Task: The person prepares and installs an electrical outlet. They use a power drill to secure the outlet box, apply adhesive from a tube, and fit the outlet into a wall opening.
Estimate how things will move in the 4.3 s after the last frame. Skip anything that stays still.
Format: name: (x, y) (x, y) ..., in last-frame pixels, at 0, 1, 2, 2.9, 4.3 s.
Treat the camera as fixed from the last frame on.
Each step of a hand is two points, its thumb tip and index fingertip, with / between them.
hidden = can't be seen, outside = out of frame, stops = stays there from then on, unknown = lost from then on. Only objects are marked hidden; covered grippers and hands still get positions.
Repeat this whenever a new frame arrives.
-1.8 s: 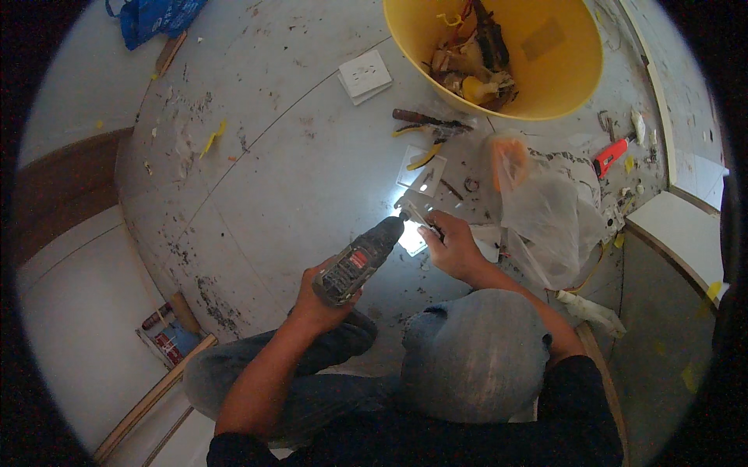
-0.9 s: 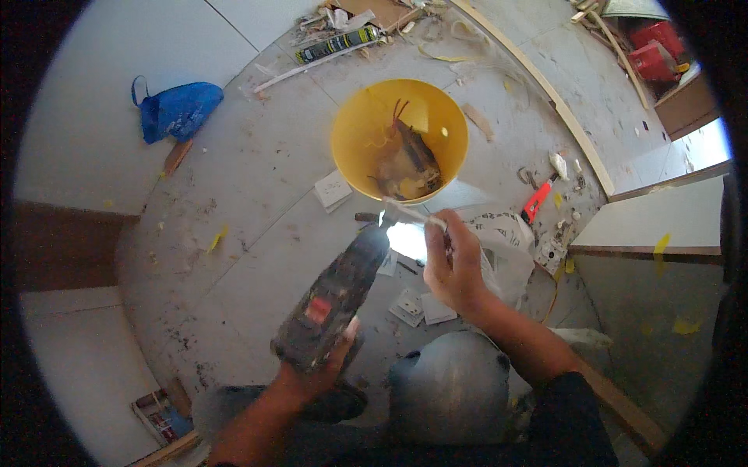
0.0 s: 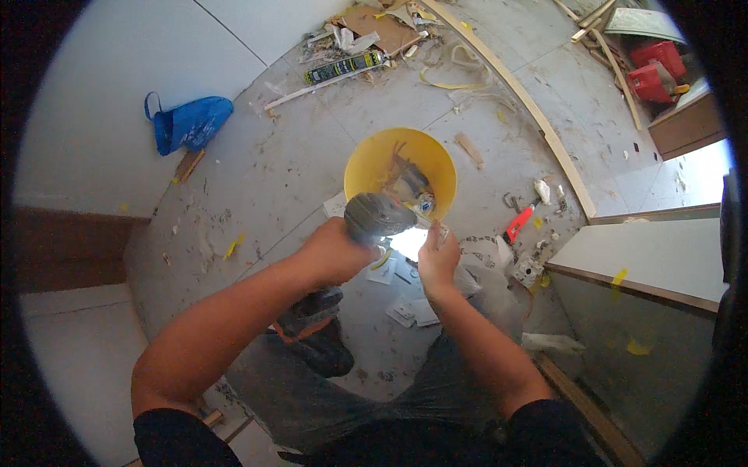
cordless power drill: (372, 222) (391, 223) (365, 202) (330, 19) (307, 107)
white outlet plate being drilled: (414, 237) (467, 267) (486, 170) outside (369, 87)
yellow plastic bucket: (400, 175) (400, 175) (400, 175) (436, 53) (447, 107)
metal hole saw bit: hidden (458, 249) (458, 155) outside (340, 87)
left hand: (377, 250)/(370, 243) (393, 254)/(382, 249) (391, 245)/(378, 247) (367, 33)/(375, 43) (337, 108)/(337, 121)
right hand: (435, 221)/(434, 231) (405, 251)/(394, 266) (492, 235)/(484, 249) (469, 57)/(482, 51) (463, 74)/(486, 79)

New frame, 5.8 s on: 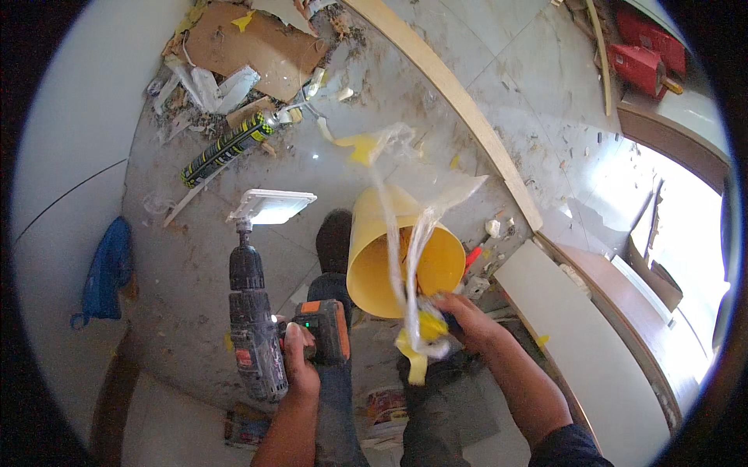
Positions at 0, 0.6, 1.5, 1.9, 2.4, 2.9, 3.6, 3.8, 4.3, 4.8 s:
cordless power drill: (257, 330) (273, 348) outside (377, 429) (358, 399) (369, 404) (341, 414) (331, 421) (341, 423) (357, 421)
white outlet plate being drilled: (273, 207) (317, 224) outside (425, 409) (410, 381) (415, 385) (401, 406) (402, 422) (401, 409) (412, 402)
tangle of clear plastic and tape: (415, 239) (388, 186) stops
metal hole saw bit: (244, 228) (281, 242) (479, 457) (416, 411) (399, 384) (407, 393) (384, 389) (364, 394) (377, 397) (409, 399)
left hand: (285, 326)/(298, 340) (303, 349)/(313, 355) outside (384, 438)/(381, 432) (370, 408)/(364, 401) (376, 410)/(373, 405) (355, 418)/(353, 409) (344, 423)/(342, 414) (352, 428)/(351, 416) (369, 424)/(365, 415)
right hand: (434, 302)/(421, 302) (425, 268)/(407, 268) outside (435, 408)/(439, 409) (417, 382)/(425, 379) (424, 386)/(419, 377) (398, 419)/(401, 393) (394, 431)/(408, 413) (393, 421)/(401, 399) (407, 410)/(399, 396)

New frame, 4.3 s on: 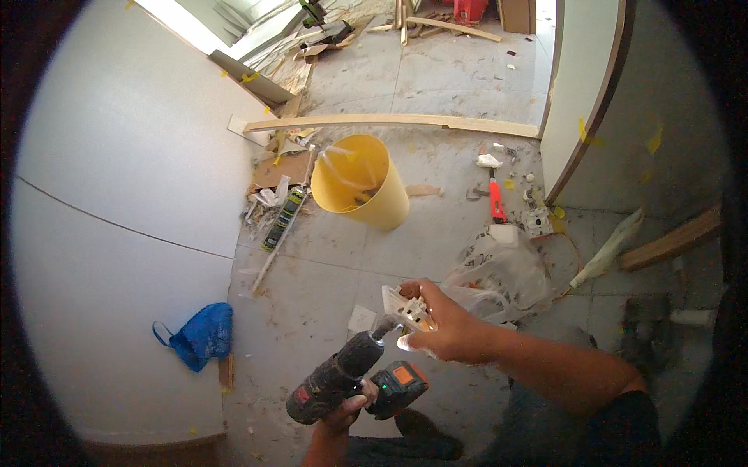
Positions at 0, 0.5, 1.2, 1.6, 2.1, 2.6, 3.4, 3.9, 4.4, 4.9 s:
cordless power drill: (333, 378) (358, 372) (364, 363) (367, 361) (369, 359) (365, 358) (365, 355) (359, 354) stops
white outlet plate being drilled: (408, 312) (432, 303) (427, 297) stops
metal hole saw bit: (387, 325) (421, 296) (415, 290) (417, 288) (416, 288) stops
left hand: (360, 402)/(365, 385) (384, 387)/(377, 369) (388, 382)/(389, 379) (392, 380)/(386, 378) (392, 380)/(391, 380) (388, 376)/(386, 386) (387, 375)/(386, 381) stops
right hand: (399, 342)/(399, 291) (425, 319)/(410, 304) (436, 309)/(422, 306) (432, 308)/(422, 305) (430, 307)/(423, 307) (432, 305)/(427, 305) (428, 305)/(426, 302) (427, 305)/(423, 303) (425, 308)/(424, 307) (424, 311)/(418, 304)

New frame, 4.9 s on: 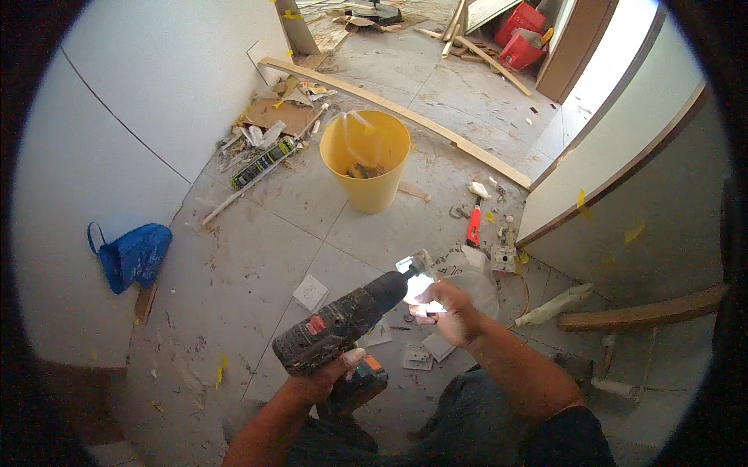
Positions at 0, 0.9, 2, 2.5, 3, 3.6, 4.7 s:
cordless power drill: (337, 325) (332, 324) (329, 322) (328, 321) (318, 319) (324, 322) (327, 323)
white outlet plate being drilled: (421, 284) (419, 284) (422, 283) (421, 285) (435, 269) (421, 281) (420, 283)
left hand: (361, 353)/(354, 355) (354, 349)/(346, 351) (352, 350)/(343, 352) (351, 350)/(339, 352) (342, 351)/(334, 346) (348, 354)/(343, 346) (349, 352)/(340, 349)
right hand: (420, 296)/(411, 289) (415, 298)/(409, 282) (419, 297)/(409, 277) (420, 298)/(407, 276) (441, 279)/(416, 271) (421, 296)/(406, 283) (419, 297)/(410, 278)

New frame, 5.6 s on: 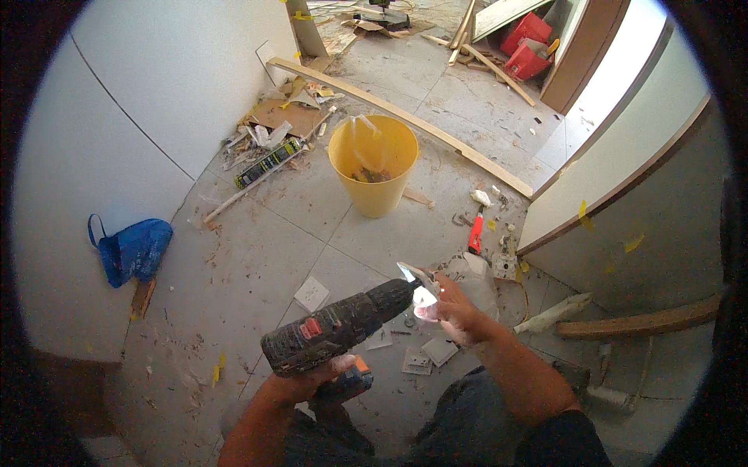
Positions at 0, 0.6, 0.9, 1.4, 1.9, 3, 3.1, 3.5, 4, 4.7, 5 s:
cordless power drill: (331, 330) (333, 325) (308, 314) (281, 319) (309, 364) (322, 378) (318, 376) (301, 368) (295, 366) (310, 375) (306, 378)
white outlet plate being drilled: (421, 286) (426, 276) (465, 250) (402, 290) (368, 362) (348, 364) stops
metal hole saw bit: (416, 283) (423, 272) (395, 254) (284, 276) (307, 322) (331, 316) (326, 303) stops
thin screwdriver bit: (401, 333) (401, 333) (401, 333) (401, 333) (401, 333) (401, 333) (401, 333) (401, 333) (409, 327) (332, 337) (326, 338)
left hand: (352, 360)/(342, 340) (356, 358)/(352, 344) (331, 349)/(326, 334) (269, 343)/(268, 316) (298, 377)/(299, 353) (319, 386)/(314, 370) (316, 386)/(309, 370) (294, 383)/(286, 363) (295, 380)/(283, 361) (318, 387)/(313, 376) (318, 386)/(313, 376)
right hand: (415, 310)/(407, 275) (430, 292)/(415, 270) (469, 257)/(445, 238) (398, 315)/(426, 265) (377, 376)/(381, 345) (355, 351)/(355, 359) (376, 361)/(381, 365) (413, 352)/(421, 348) (424, 333)/(434, 327) (350, 320)/(348, 319) (340, 322)/(339, 326)

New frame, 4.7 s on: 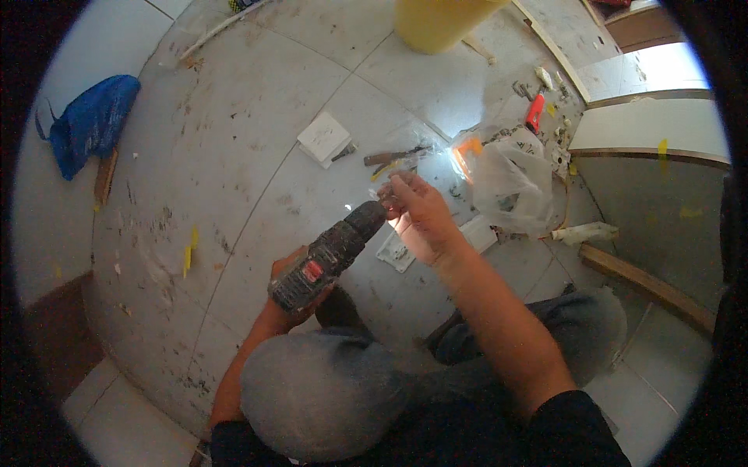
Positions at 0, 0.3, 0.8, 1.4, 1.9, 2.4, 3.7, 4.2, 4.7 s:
cordless power drill: (323, 259) (317, 265) (313, 261) (323, 256) (323, 255) (311, 240) (315, 225) stops
white outlet plate being drilled: (396, 251) (396, 251) (396, 251) (396, 251) (396, 251) (401, 250) (439, 252) (399, 249) (405, 226)
thin screwdriver bit: (387, 202) (380, 204) (377, 198) hidden hidden (309, 182) (298, 175) stops
white square cover plate: (478, 233) (478, 233) (478, 233) (478, 233) (478, 233) (478, 233) (478, 233) (475, 236) (458, 238)
left hand: (333, 278)/(327, 261) (334, 279)/(328, 262) (335, 277)/(326, 262) (338, 271)/(324, 252) (327, 268)/(313, 240) (293, 265)/(291, 236) (423, 248)/(420, 238) (393, 248)/(392, 244) (391, 223)/(394, 220)
right hand: (398, 177)/(392, 175) (389, 179)/(382, 184) (387, 179)/(379, 185) (381, 155)/(366, 175) (412, 199)/(389, 213) (411, 259)/(419, 262) (445, 266)/(460, 253) (470, 257)/(498, 233) (449, 266)/(485, 237)

